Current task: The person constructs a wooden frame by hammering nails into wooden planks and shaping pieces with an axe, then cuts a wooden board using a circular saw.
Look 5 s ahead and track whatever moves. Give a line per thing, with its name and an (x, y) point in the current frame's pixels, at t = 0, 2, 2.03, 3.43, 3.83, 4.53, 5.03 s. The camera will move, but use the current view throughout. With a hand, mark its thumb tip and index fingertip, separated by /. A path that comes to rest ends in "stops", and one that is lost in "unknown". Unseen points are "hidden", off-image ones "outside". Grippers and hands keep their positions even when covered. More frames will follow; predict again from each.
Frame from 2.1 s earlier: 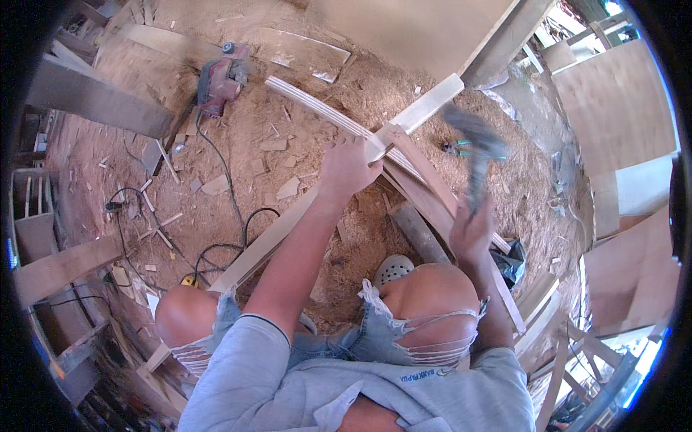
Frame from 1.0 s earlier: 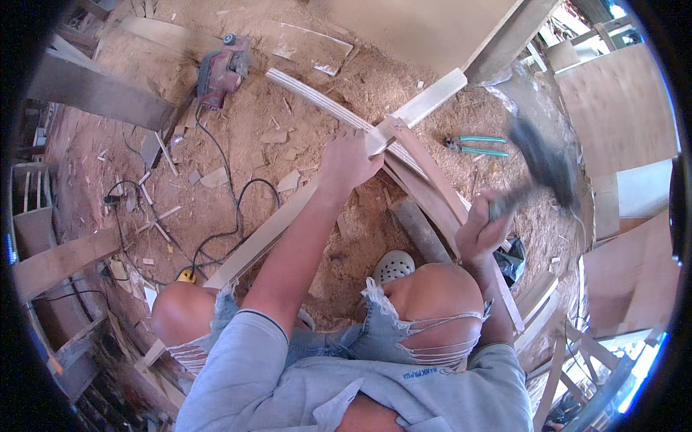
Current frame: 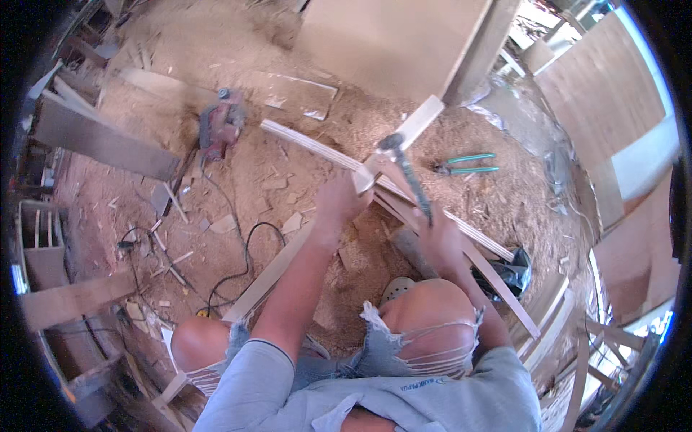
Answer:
claw hammer: (405, 170) (365, 254) stops
large wooden frame: (288, 255) (309, 236) (309, 235) (313, 239) (312, 241) (175, 394) (175, 394)
thin wooden strip: (467, 246) (473, 236) (469, 235) (449, 225) (443, 223) (445, 225) (424, 230)
left hand: (369, 187)/(351, 175) (410, 186)/(407, 167) (425, 194)/(424, 177) (444, 209)/(428, 213) (445, 210)/(429, 215) (425, 250)/(420, 239) (296, 414)/(288, 400)
right hand: (424, 214)/(430, 212) (416, 265)/(417, 255) (415, 266)/(416, 255) (473, 270)/(481, 269) (473, 274)/(482, 273) (468, 270)/(479, 259) (375, 342)/(377, 327)

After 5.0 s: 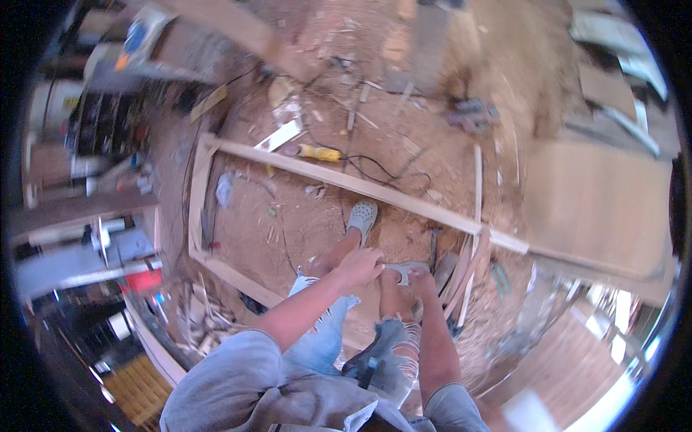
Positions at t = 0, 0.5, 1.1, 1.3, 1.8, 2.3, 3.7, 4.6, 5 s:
large wooden frame: (346, 181) (346, 181) (346, 181) (346, 181) (346, 181) (346, 181) (346, 181) (346, 181) (198, 225)
left hand: (384, 268)/(382, 258) (320, 291)/(322, 286) (226, 279)/(230, 281) (242, 308)/(248, 309) (385, 356)/(390, 355) (377, 367)/(384, 368) (250, 342)/(259, 339) (234, 300)/(239, 302) (208, 250)/(204, 258)
right hand: (411, 274)/(414, 271) (435, 288)/(440, 288) (327, 180)/(333, 178) (325, 158)/(332, 151) (265, 218)/(270, 209) (331, 179)/(339, 168) (231, 228)/(234, 219) (205, 198)/(208, 193) (206, 190)/(206, 185)

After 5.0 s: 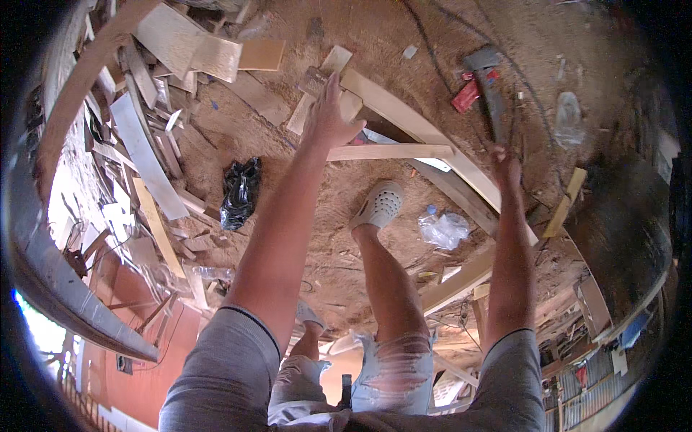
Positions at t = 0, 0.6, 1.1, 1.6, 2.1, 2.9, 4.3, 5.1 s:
axe: (491, 99) (481, 64) (404, 64) (397, 78) (413, 86) (565, 265) (550, 231) (536, 241)
large wooden frame: (438, 143) (432, 143) (435, 139) (417, 138) (409, 130) (476, 178) (480, 195) (455, 171)
left hand: (358, 115)/(331, 77) (363, 116)/(341, 87) (366, 116)/(344, 90) (362, 119)/(340, 93) (364, 115)/(346, 93) (483, 193)/(492, 176) (478, 208)/(484, 186) (482, 216)/(488, 197)
right hand: (491, 151)/(499, 147) (482, 95)/(488, 100) (434, 106)/(442, 97) (425, 119)/(429, 114) (430, 124)/(433, 124) (541, 278)/(547, 276) (549, 251)/(552, 234) (516, 268)/(520, 261)

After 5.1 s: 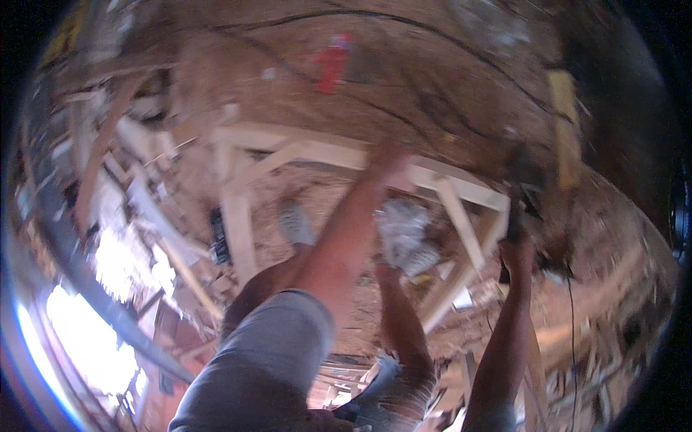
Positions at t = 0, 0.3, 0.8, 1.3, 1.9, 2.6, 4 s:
axe: (518, 198) (465, 205) (342, 129) (284, 118) (339, 106) (339, 106) hidden
large wooden frame: (362, 158) (335, 155) (300, 144) (271, 146) (315, 243) stops
left hand: (414, 193)/(419, 169) (401, 182)/(407, 150) (250, 155)/(229, 149) (243, 146)/(238, 147) (247, 156)/(240, 154) (310, 383)/(316, 381) (300, 413)/(305, 411)
right hand: (506, 244)/(511, 233) (441, 241)/(450, 243) (328, 177)/(345, 174) (288, 139)/(295, 123) (382, 187)/(390, 163) (426, 300)/(433, 293) (202, 388)/(202, 383)

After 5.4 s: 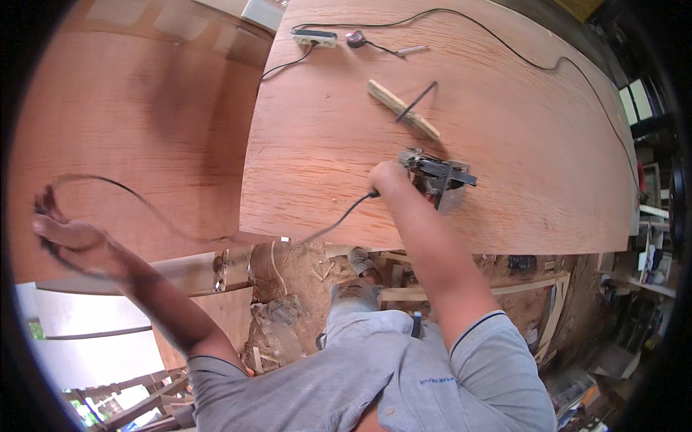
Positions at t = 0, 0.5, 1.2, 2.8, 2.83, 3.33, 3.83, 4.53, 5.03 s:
red circular saw with cord: (432, 178) (528, 281) (474, 429) (527, 413) (528, 413) (543, 390) (552, 378) (544, 373) (543, 374)
right hand: (378, 192)/(382, 187) (510, 279)/(516, 259) (476, 411)/(476, 412) (515, 409)/(514, 409) (517, 409)/(516, 409) (532, 384)/(530, 385) (539, 366)/(543, 366) (536, 359)/(533, 359) (532, 370)/(527, 367)

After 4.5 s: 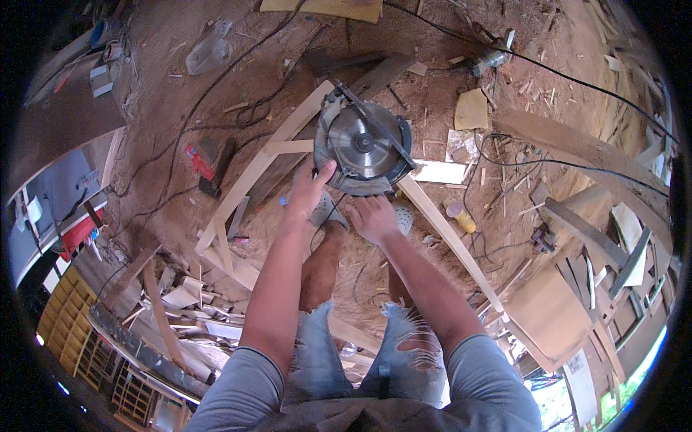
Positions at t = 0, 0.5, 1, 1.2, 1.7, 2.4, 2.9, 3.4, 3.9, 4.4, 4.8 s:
red circular saw with cord: (362, 146) (363, 154) (367, 156) (358, 157) (360, 149) (359, 150) (359, 142) (359, 141) (345, 122) (381, 132) (360, 139)
left hand: (333, 162)/(331, 156) (334, 172)/(332, 163) (335, 168)/(335, 161) (327, 169)/(327, 163) (328, 165)/(324, 156) (325, 165)/(321, 157) (324, 158)/(325, 149) (327, 158)/(327, 146) (320, 151)/(316, 137) (388, 143)/(346, 126) (345, 97)/(303, 100)
right hand: (350, 212)/(354, 205) (383, 203)/(385, 207) (394, 197)/(385, 210) (371, 210)/(379, 209) (384, 203)/(382, 204) (379, 206)/(395, 195) (400, 179)/(392, 192) (397, 177)/(403, 178) (341, 175)/(336, 157) (353, 170)/(351, 164) (346, 182)/(339, 160)

